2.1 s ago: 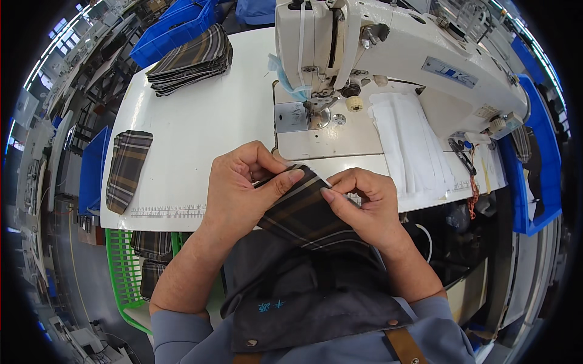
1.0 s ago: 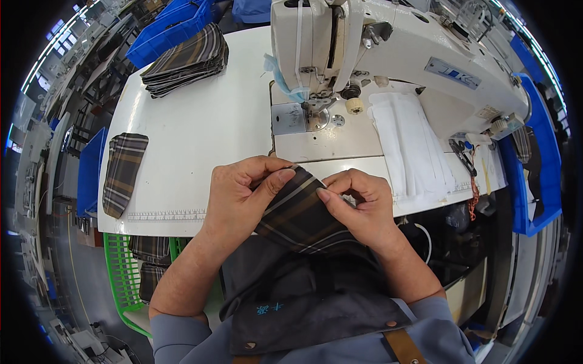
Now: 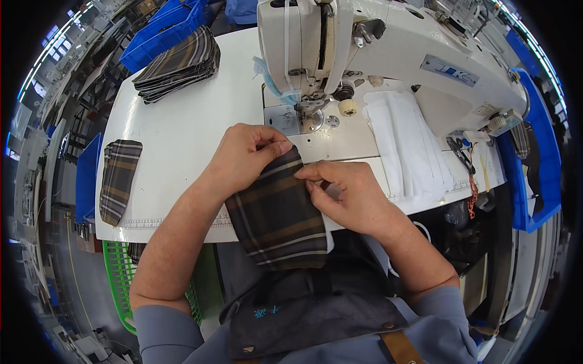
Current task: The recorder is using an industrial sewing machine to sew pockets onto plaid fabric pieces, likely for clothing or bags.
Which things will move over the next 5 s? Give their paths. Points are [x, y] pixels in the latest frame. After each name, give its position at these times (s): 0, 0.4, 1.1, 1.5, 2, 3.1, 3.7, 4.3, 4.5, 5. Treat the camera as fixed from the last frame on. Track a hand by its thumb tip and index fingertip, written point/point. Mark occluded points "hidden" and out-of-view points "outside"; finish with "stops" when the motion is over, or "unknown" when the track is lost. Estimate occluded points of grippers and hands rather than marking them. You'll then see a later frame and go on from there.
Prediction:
plaid fabric piece: [278, 209] [273, 182] [268, 176] [271, 152] [274, 154] [271, 147] [264, 117] [250, 98] [241, 101] [250, 146]
left hand: [287, 146]/[284, 147] [296, 122]/[291, 118] [291, 115]/[289, 96] [301, 209]/[302, 178] [299, 210]/[304, 205] [300, 202]/[309, 167] [295, 165]/[301, 151] [293, 134]/[296, 124] [294, 133]/[296, 121] [300, 143]/[295, 121]
right hand: [310, 187]/[307, 176] [316, 155]/[306, 148] [318, 149]/[306, 140] [322, 168]/[316, 153] [328, 223]/[324, 212] [323, 212]/[324, 205] [322, 161]/[319, 156] [318, 140]/[312, 127] stops

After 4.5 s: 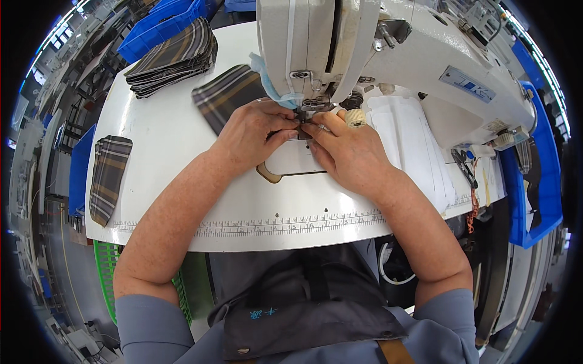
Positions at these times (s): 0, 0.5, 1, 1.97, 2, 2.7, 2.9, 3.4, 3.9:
plaid fabric piece: [237, 100] [245, 148] [244, 139] [233, 113] [233, 112] [264, 174] [262, 173] [266, 156] [261, 132]
left hand: [292, 136]/[294, 124] [298, 148]/[293, 123] [286, 160]/[291, 110] [288, 143]/[297, 132] [287, 141]/[296, 130] [299, 155]/[297, 127] [301, 163]/[295, 117] [295, 226]/[306, 180] [290, 190]/[301, 173]
right hand: [316, 145]/[310, 128] [318, 148]/[311, 128] [321, 158]/[314, 152] [319, 152]/[311, 133] [318, 152]/[311, 131] [318, 154]/[310, 135] stops

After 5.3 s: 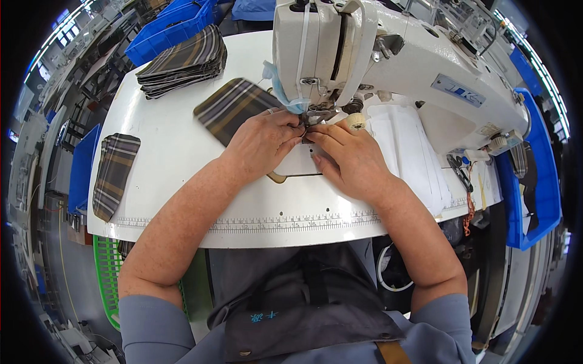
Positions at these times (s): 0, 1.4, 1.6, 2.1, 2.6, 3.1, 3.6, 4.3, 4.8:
plaid fabric piece: [241, 114] [239, 119] [237, 122] [237, 124] [215, 149] [192, 174] [175, 53] hidden hidden
white lining piece: hidden hidden hidden hidden hidden hidden hidden [423, 157] [411, 160]
left hand: [294, 142]/[300, 133] [291, 144]/[299, 134] [294, 137]/[299, 126] [304, 140]/[299, 116] [283, 192]/[283, 137] [188, 196]/[204, 183] [163, 64]/[177, 52] [337, 236]/[360, 196] [396, 203]/[400, 191]
right hand: [317, 156]/[314, 137] [320, 158]/[314, 138] [319, 159]/[314, 140] [326, 167]/[320, 158] [351, 209]/[348, 203] [352, 214]/[351, 208] [350, 218]/[352, 206] [389, 213]/[396, 203] [426, 179]/[430, 163]

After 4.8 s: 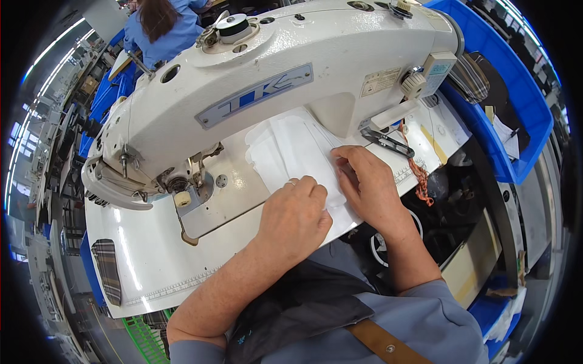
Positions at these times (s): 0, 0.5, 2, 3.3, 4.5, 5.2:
plaid fabric piece: [107, 269] [107, 269] [107, 269] [107, 269] [97, 262] [218, 292]
white lining piece: [305, 168] [270, 216] [205, 301] [235, 248] [228, 258] [201, 261]
left hand: [318, 213]/[315, 200] [232, 262]/[234, 252] [217, 313]/[206, 298] [150, 269]/[141, 263] [130, 275]/[125, 271] [207, 268]/[194, 261]
right hand: [343, 172]/[339, 154] [318, 213]/[313, 182] [221, 291]/[224, 285] [245, 219]/[237, 213] [234, 232]/[231, 227] [220, 276]/[230, 269]

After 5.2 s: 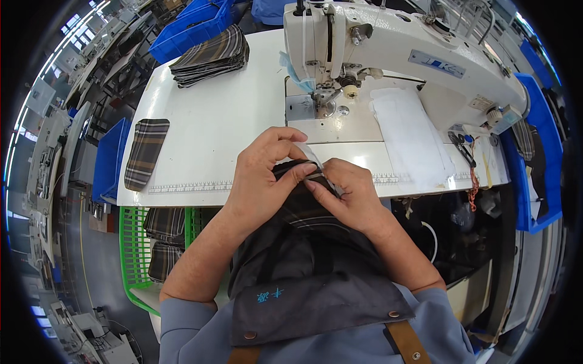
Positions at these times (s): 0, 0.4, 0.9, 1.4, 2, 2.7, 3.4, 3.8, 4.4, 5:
plaid fabric piece: [302, 200] [302, 201] [304, 195] [303, 194] [299, 194] [295, 190] [292, 193] [280, 168] [287, 160] [285, 156]
white lining piece: [314, 158] [319, 173] [313, 169] [317, 172] [316, 173] [315, 167] [339, 214] [314, 198] [326, 184] [321, 185]
left hand: [310, 170]/[300, 158] [299, 169]/[293, 165] [296, 171]/[286, 166] [294, 169]/[287, 157] [290, 168]/[289, 159] [289, 160]/[291, 154] [289, 142]/[288, 140] [304, 119]/[299, 115] [311, 110]/[311, 90] [309, 105]/[311, 90]
right hand: [311, 186]/[322, 184] [314, 194]/[321, 190] [325, 186]/[330, 183] [324, 185]/[330, 185] [323, 185]/[328, 186] [321, 182]/[326, 181] [316, 174]/[313, 163] [320, 147]/[310, 140] [327, 138]/[320, 131] [326, 137]/[321, 130]

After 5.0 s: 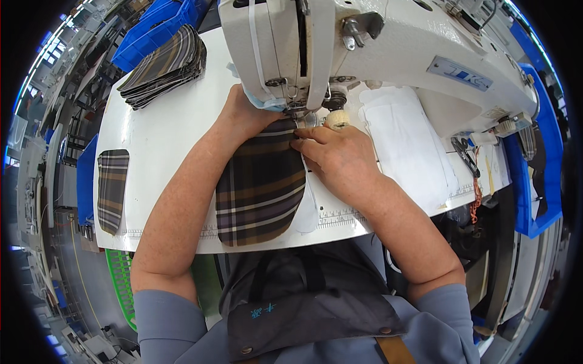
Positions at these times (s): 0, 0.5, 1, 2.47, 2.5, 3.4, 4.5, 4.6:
plaid fabric piece: [261, 184] [261, 170] [264, 171] [258, 132] [257, 130] [240, 100] [231, 147] [231, 147]
left hand: [286, 113]/[286, 93] [295, 226]/[293, 206] [290, 219]/[294, 214] [293, 184]/[301, 164] [292, 181]/[299, 163] [285, 134]/[289, 127] [287, 129]/[288, 118] [286, 126]/[286, 113]
right hand: [308, 156]/[302, 147] [318, 195]/[314, 180] [317, 233]/[314, 226] [317, 188]/[321, 182] [316, 184]/[321, 179] [309, 148]/[303, 129] stops

